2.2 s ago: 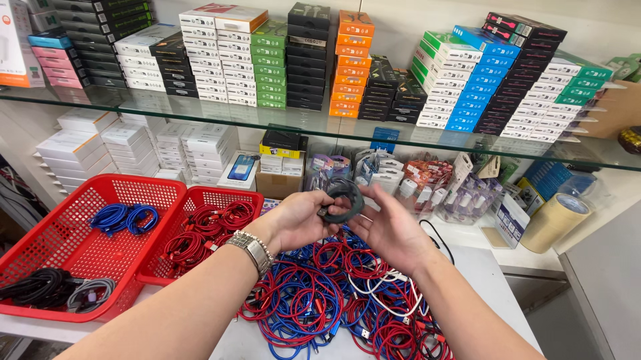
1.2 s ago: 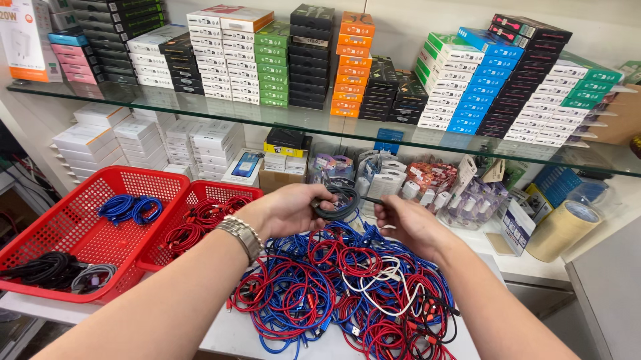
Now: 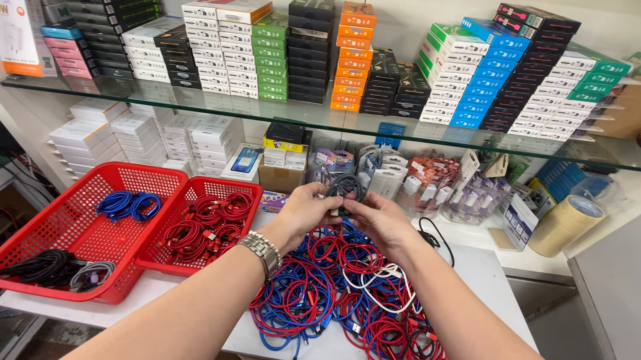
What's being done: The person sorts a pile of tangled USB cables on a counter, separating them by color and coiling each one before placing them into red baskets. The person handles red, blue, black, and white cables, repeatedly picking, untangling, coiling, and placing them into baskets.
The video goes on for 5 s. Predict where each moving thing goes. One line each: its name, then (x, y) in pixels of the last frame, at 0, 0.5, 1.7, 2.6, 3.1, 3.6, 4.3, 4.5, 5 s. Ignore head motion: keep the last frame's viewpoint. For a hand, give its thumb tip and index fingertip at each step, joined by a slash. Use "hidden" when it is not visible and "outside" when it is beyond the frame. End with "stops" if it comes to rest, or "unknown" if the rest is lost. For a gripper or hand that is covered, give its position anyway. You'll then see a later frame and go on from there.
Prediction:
dark gray cable: (345, 192) (304, 202) (95, 277) (90, 276) stops
black cable: (425, 325) (425, 325) (425, 325) (425, 325) (425, 325) (425, 325) (445, 340) (446, 344) (472, 250)
small looped red cable: hidden hidden hidden (316, 251) (357, 254) (368, 188) (334, 227) stops
long loose red cable: hidden hidden hidden hidden hidden (431, 352) (431, 352) (431, 352) (462, 329)
left hand: (340, 198)/(340, 198) (292, 202)/(291, 198) (53, 278)/(58, 273) (275, 211)/(275, 212) (342, 227)/(340, 228) (345, 231)/(344, 230) (415, 279)/(413, 284) (441, 317)/(440, 313) (457, 245)/(466, 252)
right hand: (349, 202)/(349, 198) (311, 206)/(308, 205) (102, 268)/(99, 259) (304, 225)/(309, 223) (366, 270)/(365, 256) (382, 177)/(377, 177) (448, 356)/(470, 334) outside/(466, 347) (476, 249)/(477, 247)

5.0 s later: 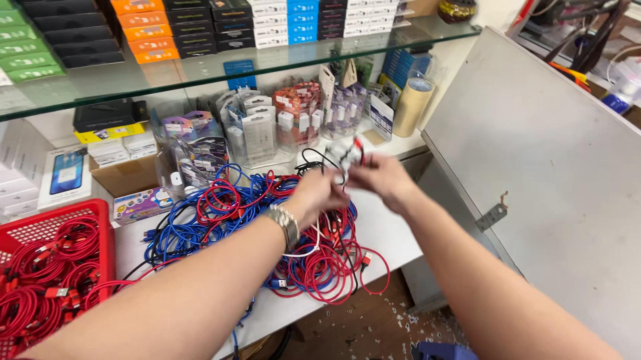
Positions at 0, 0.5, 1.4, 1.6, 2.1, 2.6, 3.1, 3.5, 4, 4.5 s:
black cable: (346, 175) (303, 217) (282, 219) (273, 230) (268, 155) (93, 189) (55, 225) outside (132, 162) (206, 192)
long loose red cable: (363, 245) (367, 248) (348, 205) (348, 205) (348, 205) hidden hidden hidden hidden hidden
left hand: (336, 173)/(347, 176) (277, 196)/(283, 202) (232, 206)/(243, 203) (228, 191)/(237, 191) (161, 164)/(174, 163) (122, 127)/(143, 131) (64, 152)/(98, 159) (56, 152)/(79, 173) (46, 157)/(59, 170) (122, 189)/(110, 194)
right hand: (353, 170)/(353, 167) (356, 249)/(369, 231) (312, 231)/(315, 235) (286, 267)/(292, 276) (358, 117)/(355, 130) (170, 182)/(168, 197) (182, 179)/(180, 197) (139, 148)/(142, 161) (296, 135)/(304, 144) (314, 150)/(330, 149)

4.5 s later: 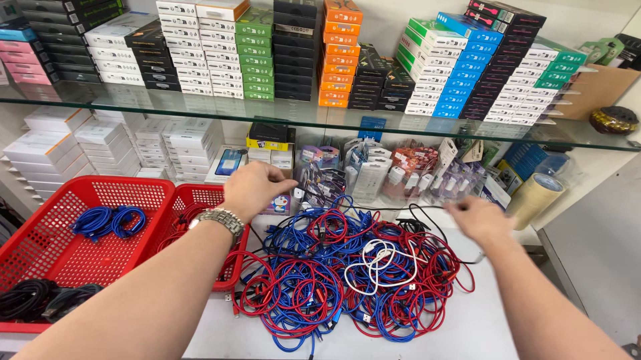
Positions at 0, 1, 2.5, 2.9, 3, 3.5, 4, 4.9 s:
black cable: (371, 207) (340, 147) (270, 192) (306, 188) (285, 162) (304, 196) (277, 179) (270, 167)
left hand: (298, 184)/(285, 184) (288, 175)/(286, 191) (276, 162)/(283, 169) (290, 169)/(292, 185) (262, 130)/(270, 134) (297, 193)/(279, 217) (262, 147)/(266, 153) (270, 161)/(267, 173)
right hand: (439, 202)/(451, 206) (408, 134)/(392, 141) (281, 224)/(274, 234) (334, 166)/(328, 170) (320, 170)/(312, 177) (325, 188)/(320, 201) (308, 223)/(303, 237) (308, 228)/(302, 231)

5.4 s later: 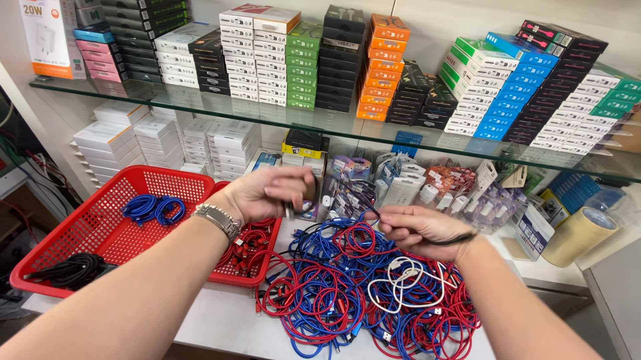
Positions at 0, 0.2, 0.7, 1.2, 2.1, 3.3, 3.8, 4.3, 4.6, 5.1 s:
black cable: (316, 192) (308, 170) (318, 210) (326, 204) (350, 198) (330, 207) (300, 204) (332, 199) (337, 202) (312, 210)
left hand: (307, 164)/(306, 176) (293, 146)/(297, 151) (336, 193)/(326, 212) (330, 183)/(330, 191) (341, 193)/(342, 198) (321, 205)/(322, 199) (289, 198)/(292, 188) (322, 194)/(323, 196) (326, 200)/(328, 197) (306, 204)/(305, 199)
right hand: (386, 216)/(369, 219) (357, 216)/(353, 212) (331, 208)/(325, 210) (354, 189)/(344, 203) (372, 196)/(363, 195) (335, 213)/(330, 212) (302, 221)/(305, 213) (346, 207)/(345, 202) (346, 204)/(346, 194) (317, 218)/(317, 200)

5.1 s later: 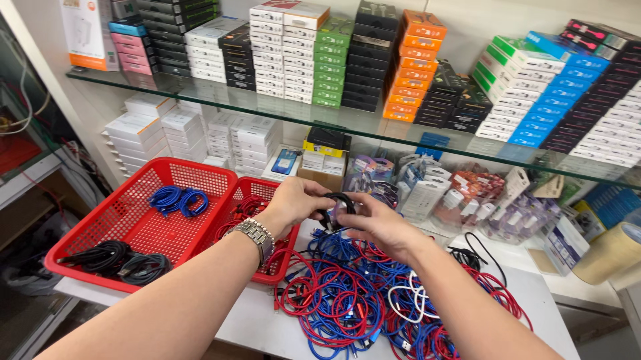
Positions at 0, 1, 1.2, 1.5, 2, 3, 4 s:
black cable: (337, 210) (149, 232) (120, 240) (127, 246) (118, 249) stops
tangled pile of red and blue cables: (371, 300) (371, 300) (371, 300) (371, 300) (371, 300) (393, 287) (397, 287)
left hand: (332, 203)/(331, 198) (117, 231)/(115, 222) (89, 238)/(84, 232) (82, 247)/(90, 244) (152, 202)/(152, 199) (334, 225)/(332, 228) (352, 261)/(335, 240)
right hand: (343, 219)/(343, 200) (159, 224)/(160, 219) (132, 235)/(134, 225) (137, 243)/(134, 237) (158, 201)/(164, 198) (357, 277)/(372, 269) (413, 238)/(422, 217)

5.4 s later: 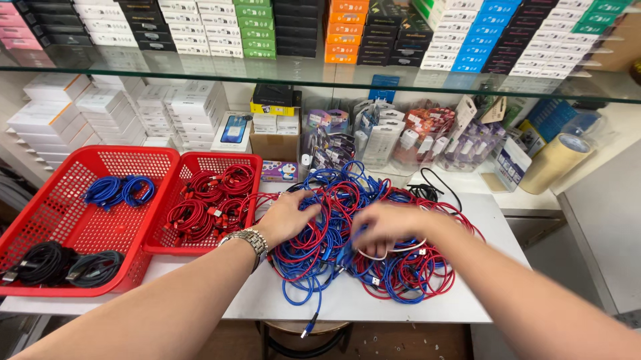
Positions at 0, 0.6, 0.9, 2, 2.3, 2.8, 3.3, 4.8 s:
white cable: (391, 248) (391, 248) (391, 248) (381, 178) (396, 152) (424, 183) (383, 203) hidden
blue cable: (353, 245) (419, 127) (380, 127) (334, 135) (328, 143) (316, 135) (297, 126) (291, 115)
tangled pile of red and blue cables: (351, 240) (365, 248) (353, 248) stops
left hand: (320, 209)/(311, 192) (373, 186)/(373, 178) (384, 123)/(387, 133) (349, 139)/(359, 150) (348, 153)/(345, 160) (336, 135)/(334, 140) (311, 115)/(319, 112) (294, 106)/(301, 93)
right hand: (357, 245)/(358, 243) (431, 81)/(429, 76) (409, 109)/(409, 105) (390, 178)/(389, 178) (416, 143)/(411, 148) (407, 179)/(418, 156) (369, 156)/(365, 166) (339, 159)/(331, 171)

